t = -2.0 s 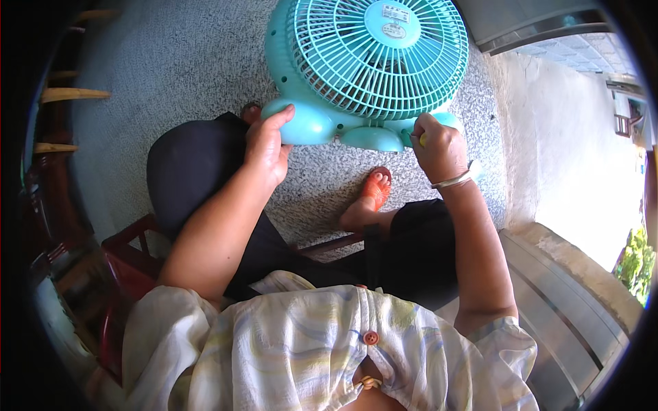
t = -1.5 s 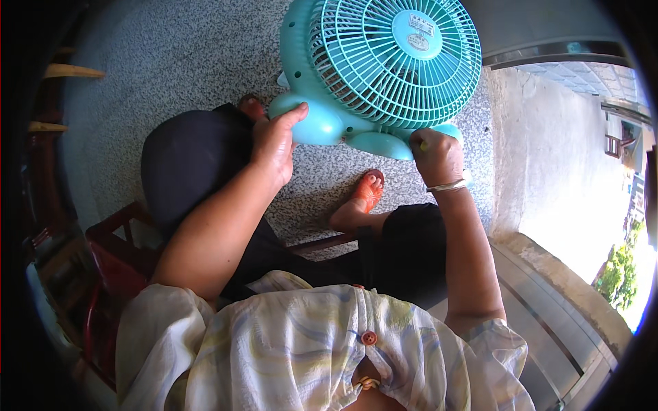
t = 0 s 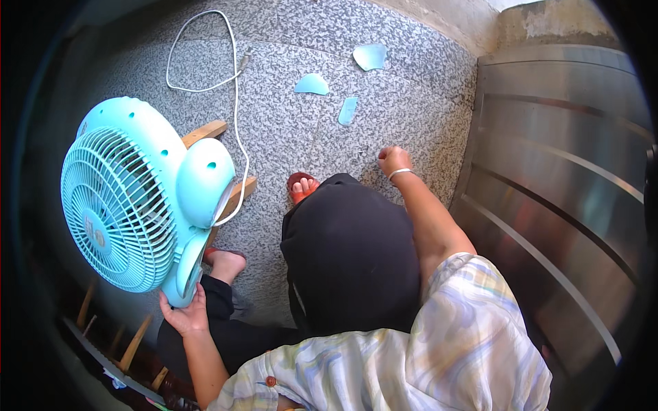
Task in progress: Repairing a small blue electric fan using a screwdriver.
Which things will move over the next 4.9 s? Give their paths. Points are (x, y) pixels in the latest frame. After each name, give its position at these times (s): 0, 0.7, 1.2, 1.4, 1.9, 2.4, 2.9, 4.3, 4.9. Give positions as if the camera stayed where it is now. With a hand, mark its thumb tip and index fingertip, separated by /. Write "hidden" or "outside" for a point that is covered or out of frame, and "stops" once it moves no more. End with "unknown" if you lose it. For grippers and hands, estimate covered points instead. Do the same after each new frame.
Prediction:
small blue electric fan: (144, 200) (137, 208) (135, 222) (136, 226) (143, 208) stops
yellow-handled screwdriver: hidden (384, 164) (202, 339) (216, 352) (231, 320) (227, 314) (178, 300) (213, 301) (226, 303)
small metal screw: hidden hidden (183, 323) (188, 327) (188, 281) (183, 303) hidden hidden (197, 273)
left hand: (160, 289)/(171, 276) (158, 297)/(169, 283) (170, 285)/(178, 273) (167, 279)/(178, 268) (174, 266)/(189, 253) (249, 314)/(228, 291) (179, 301)/(186, 292) (221, 292)/(227, 286) (195, 276)/(193, 274)
right hand: (382, 160)/(382, 156) (370, 139)/(370, 137) (187, 326)/(180, 322) (188, 330)/(188, 324) (191, 285)/(194, 282) (186, 306)/(190, 305) (186, 282)/(183, 285) (212, 324)/(199, 308) (212, 289)/(218, 276)

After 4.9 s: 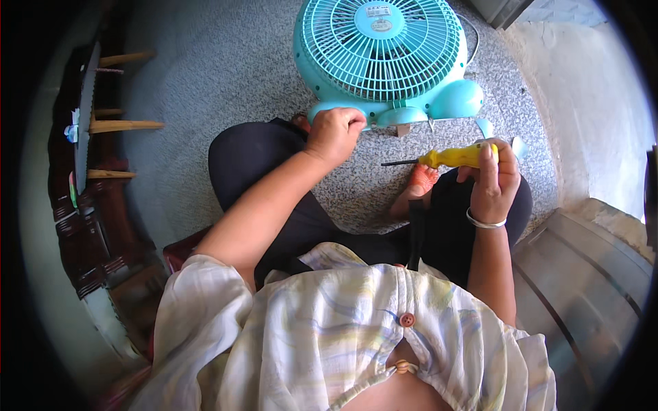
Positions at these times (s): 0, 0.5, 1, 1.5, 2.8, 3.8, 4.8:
small blue electric fan: (382, 49) (382, 49) (382, 49) (382, 49) (376, 53) (361, 61) (361, 61)
yellow-handled screwdriver: (447, 158) (450, 155) (455, 159) (454, 156) (374, 110) (385, 93) (375, 89)
small metal screw: (367, 127) (359, 122) (351, 117) (344, 112) hidden hidden hidden
left hand: (363, 127)/(362, 125) (367, 120)/(370, 119) (368, 119)/(367, 118) (345, 115)/(340, 110) (350, 107)/(348, 109) (380, 109)/(377, 97) (382, 112)/(382, 98)
right hand: (484, 144)/(480, 144) (478, 145)/(479, 142) (484, 151)/(483, 146) (485, 152)/(485, 144) (385, 113)/(382, 92) (360, 104)/(396, 89) (358, 103)/(368, 80)

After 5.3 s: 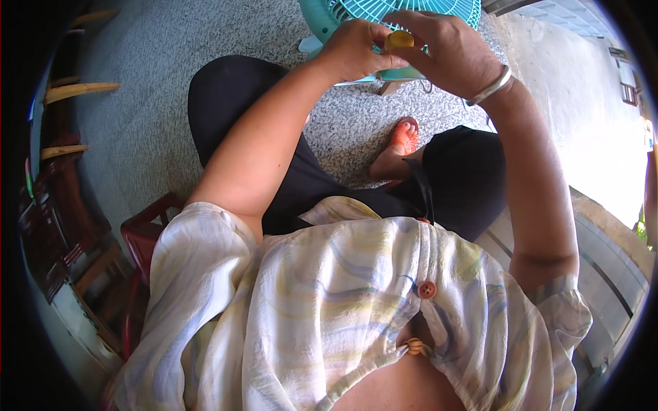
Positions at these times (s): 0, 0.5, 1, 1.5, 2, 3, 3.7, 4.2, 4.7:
left hand: (397, 64)/(395, 52) (399, 63)/(398, 47) (398, 63)/(398, 48) (398, 64)/(397, 46) (397, 63)/(395, 47) (393, 63)/(397, 44) (395, 62)/(396, 47) (396, 63)/(394, 47) (347, 62)/(330, 81)
right hand: (392, 49)/(396, 29) (398, 47)/(406, 31) (389, 47)/(400, 31) (397, 49)/(403, 28) (399, 45)/(412, 32) (393, 45)/(410, 30) (399, 42)/(407, 29) (399, 48)/(411, 40) (406, 50)/(426, 45)

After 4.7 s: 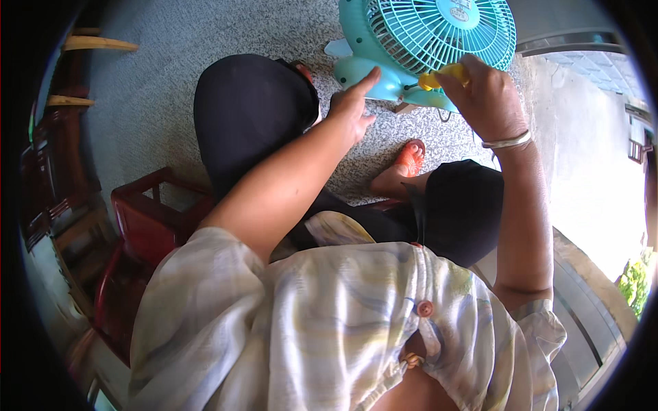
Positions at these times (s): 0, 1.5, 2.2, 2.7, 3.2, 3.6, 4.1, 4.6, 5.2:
small blue electric fan: (426, 37) (433, 47) (440, 55) (441, 58) (433, 52) stops
yellow-handled screwdriver: (439, 78) (465, 128) (475, 152) (463, 148) (470, 147) (455, 143) (450, 139) (453, 139) (482, 153)
left hand: (378, 76)/(354, 90) (378, 51)/(362, 61) (411, 106)/(421, 90) (410, 106)/(415, 94) (409, 76)/(394, 108) (408, 81)/(415, 97) (412, 87)/(414, 103) (410, 83)/(414, 94) (407, 87)/(410, 94)
right hand: (442, 80)/(461, 80) (467, 129)/(477, 120) (474, 112)/(498, 85) (469, 118)/(493, 96) (488, 135)/(487, 133) (466, 134)/(470, 134) (470, 142)/(464, 141) (472, 139)/(465, 141) (490, 157)/(489, 152)

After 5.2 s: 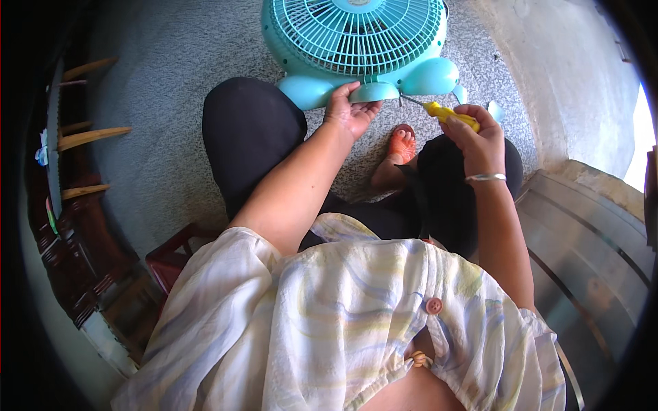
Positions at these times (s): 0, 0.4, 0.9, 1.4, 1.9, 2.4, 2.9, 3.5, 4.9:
small blue electric fan: (356, 39) (360, 33) (357, 24) stops
yellow-handled screwdriver: (444, 114) (445, 100) (378, 64) (361, 72) (357, 71) (357, 72) (354, 84) (351, 89) (354, 83)
left hand: (355, 82)/(365, 86) (357, 81)/(365, 84) (369, 81)/(375, 83) stops
right hand: (453, 115)/(453, 110) (460, 110)/(463, 97) (394, 60)/(389, 43) (376, 71)/(367, 57) (369, 66)/(368, 57) (366, 69)/(367, 61) (374, 84)/(366, 76) (367, 91)/(362, 84) (361, 88)/(368, 70)

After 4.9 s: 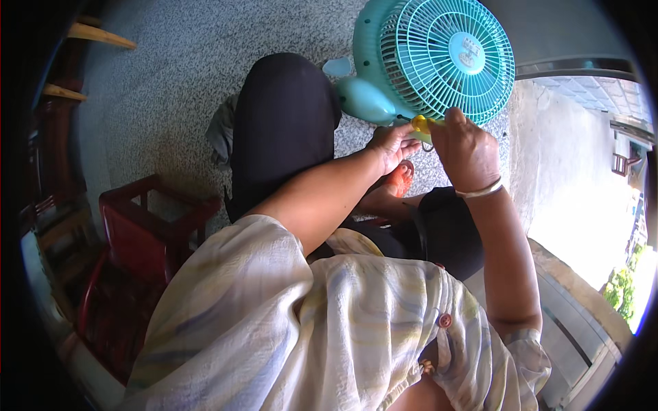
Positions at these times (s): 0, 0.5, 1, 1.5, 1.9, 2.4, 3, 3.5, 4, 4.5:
right hand: (428, 133)/(441, 121) (428, 148)/(453, 132) (427, 139)/(446, 126) (426, 143)/(443, 124) (425, 141)/(441, 123) (430, 134)/(447, 135) (431, 139)/(449, 136) (429, 140)/(445, 126) (426, 143)/(438, 129) (428, 137)/(444, 133)

